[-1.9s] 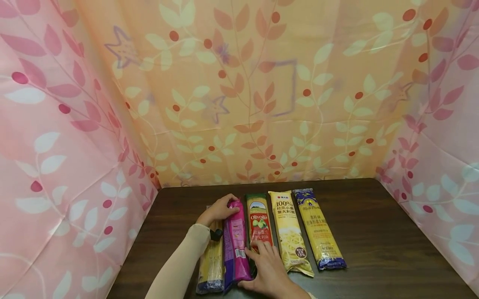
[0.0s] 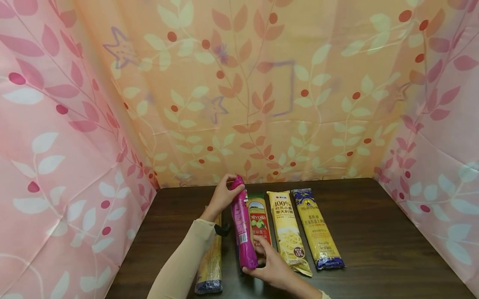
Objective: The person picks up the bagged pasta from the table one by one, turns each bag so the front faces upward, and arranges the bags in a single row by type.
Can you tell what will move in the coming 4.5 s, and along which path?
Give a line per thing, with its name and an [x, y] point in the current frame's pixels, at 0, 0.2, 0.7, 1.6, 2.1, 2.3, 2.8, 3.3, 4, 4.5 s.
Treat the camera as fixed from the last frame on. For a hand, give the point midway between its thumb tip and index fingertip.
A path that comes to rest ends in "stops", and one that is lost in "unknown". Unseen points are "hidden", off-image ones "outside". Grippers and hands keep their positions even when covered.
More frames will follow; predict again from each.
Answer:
magenta and purple pasta bag: [242, 223] [243, 221] [242, 220] [245, 221] [240, 225] [239, 226] [237, 229] [235, 231] [231, 233] [230, 234]
left hand: [240, 183] [241, 181] [239, 178] [237, 180] [232, 185] [232, 186] [233, 190] [231, 195] stops
right hand: [244, 254] [245, 252] [248, 250] [250, 247] [245, 249] [245, 248] [241, 249] [238, 250] [233, 251] [232, 252]

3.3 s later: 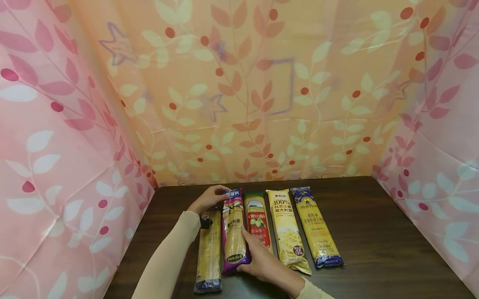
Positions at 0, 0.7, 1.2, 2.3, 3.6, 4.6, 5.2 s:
clear spaghetti bag with dark blue ends: [209, 249] [209, 249] [209, 249] [209, 249] [207, 248] [206, 241] [219, 230]
left hand: [230, 194] [228, 196] [228, 197] [218, 207] [215, 213] [212, 203] [223, 191]
right hand: [238, 250] [233, 251] [232, 251] [219, 266] [208, 277] [207, 266] [220, 252]

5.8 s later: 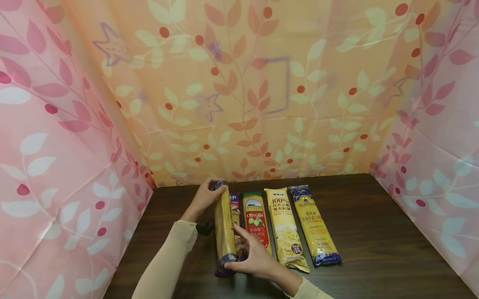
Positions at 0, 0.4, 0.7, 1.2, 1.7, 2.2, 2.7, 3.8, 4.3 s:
clear spaghetti bag with dark blue ends: [224, 223] [227, 222] [228, 221] [230, 220] [228, 221] [220, 227] [210, 230] [202, 231] [202, 232]
left hand: [223, 184] [223, 182] [223, 180] [222, 183] [220, 185] [215, 189] [209, 194] [204, 199] [203, 199]
right hand: [228, 242] [230, 241] [231, 239] [232, 236] [228, 240] [221, 245] [210, 249] [201, 251] [197, 254]

